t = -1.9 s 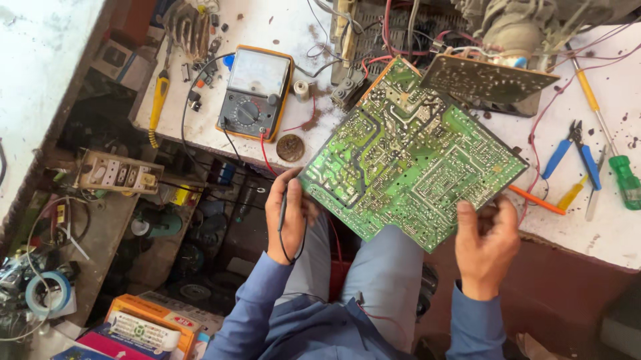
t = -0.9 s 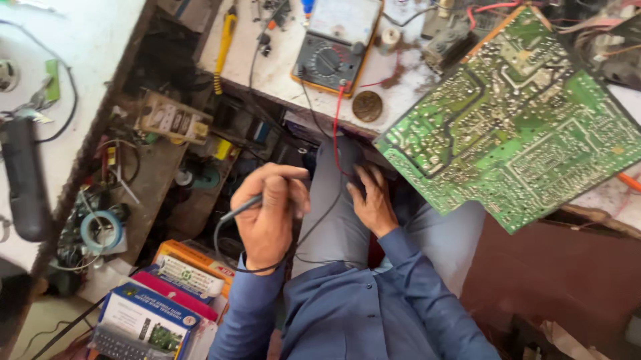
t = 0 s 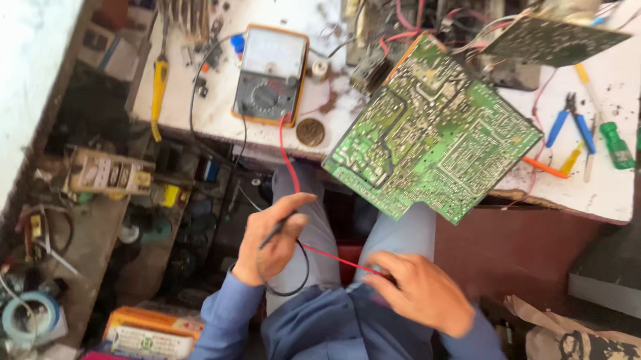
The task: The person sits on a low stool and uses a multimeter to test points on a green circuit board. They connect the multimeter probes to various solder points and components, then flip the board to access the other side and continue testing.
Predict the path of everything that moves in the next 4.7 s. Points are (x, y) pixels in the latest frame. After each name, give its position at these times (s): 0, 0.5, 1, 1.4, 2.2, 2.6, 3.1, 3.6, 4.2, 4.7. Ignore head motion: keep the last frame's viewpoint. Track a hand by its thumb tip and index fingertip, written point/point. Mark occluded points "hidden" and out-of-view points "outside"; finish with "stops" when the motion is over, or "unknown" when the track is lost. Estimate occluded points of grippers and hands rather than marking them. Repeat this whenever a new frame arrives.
black multimeter probe: (277, 229) (292, 170) (364, 74) (372, 63) (372, 45) stops
red multimeter probe: (387, 274) (515, 259) (485, 163) (494, 141) (456, 76) (449, 63) (452, 61) (449, 61) (451, 59) (443, 56)
left hand: (304, 215)/(309, 197) (327, 154)/(342, 134) (387, 75)/(383, 62) (398, 61)/(389, 55) (399, 43)/(397, 45) stops
right hand: (371, 281)/(373, 274) (492, 230)/(506, 211) (463, 157)/(474, 128) (460, 132)/(477, 117) (449, 72)/(450, 63) (436, 57)/(441, 47) (446, 54)/(446, 42) (440, 51)/(440, 40) (442, 51)/(442, 41) (436, 47)/(437, 36)

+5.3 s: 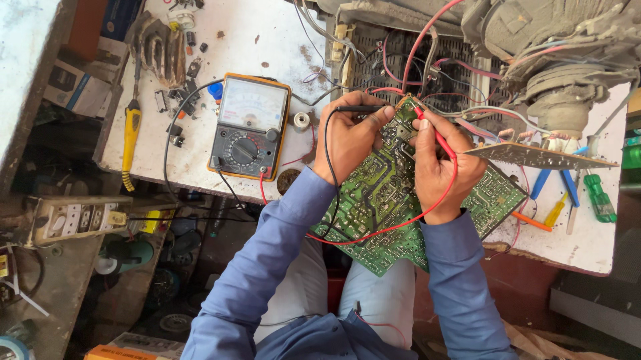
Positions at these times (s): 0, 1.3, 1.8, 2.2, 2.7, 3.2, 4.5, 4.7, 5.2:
black multimeter probe: (361, 109) (341, 143) (342, 143) (344, 143) (342, 143) (342, 143) (363, 117) stops
red multimeter probe: (434, 131) (429, 142) (429, 143) (426, 141) (425, 141) (426, 142) (437, 155) (433, 154) (428, 154)
left hand: (391, 110)/(388, 109) (368, 143)/(365, 142) (369, 145)/(366, 144) (369, 145)/(366, 144) (367, 145)/(364, 145) (368, 145)/(364, 145) (388, 119)/(386, 115) stops
right hand: (427, 122)/(428, 109) (420, 131)/(421, 123) (421, 133)/(420, 127) (419, 132)/(420, 123) (417, 131)/(418, 120) (417, 130)/(416, 121) (430, 146)/(428, 135) (426, 146)/(425, 135) (419, 145)/(421, 134)

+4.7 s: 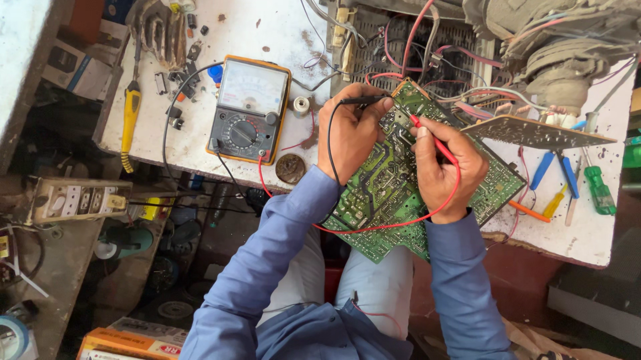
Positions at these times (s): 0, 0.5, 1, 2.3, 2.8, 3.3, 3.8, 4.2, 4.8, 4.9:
red multimeter probe: (433, 138) (428, 137) (444, 149) (432, 143) stops
right hand: (425, 129)/(425, 118) (419, 128)/(421, 117) (435, 137)/(437, 128) (423, 134)/(425, 125) stops

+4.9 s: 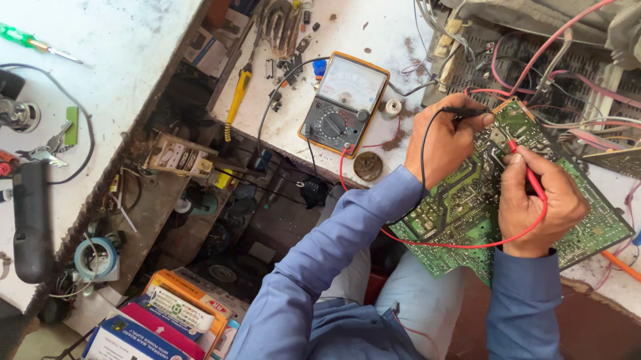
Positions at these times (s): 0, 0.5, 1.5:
red multimeter probe: (528, 171) (523, 168) (521, 156)
right hand: (519, 158)/(522, 152) (516, 157)/(521, 150) (511, 146)/(517, 135)

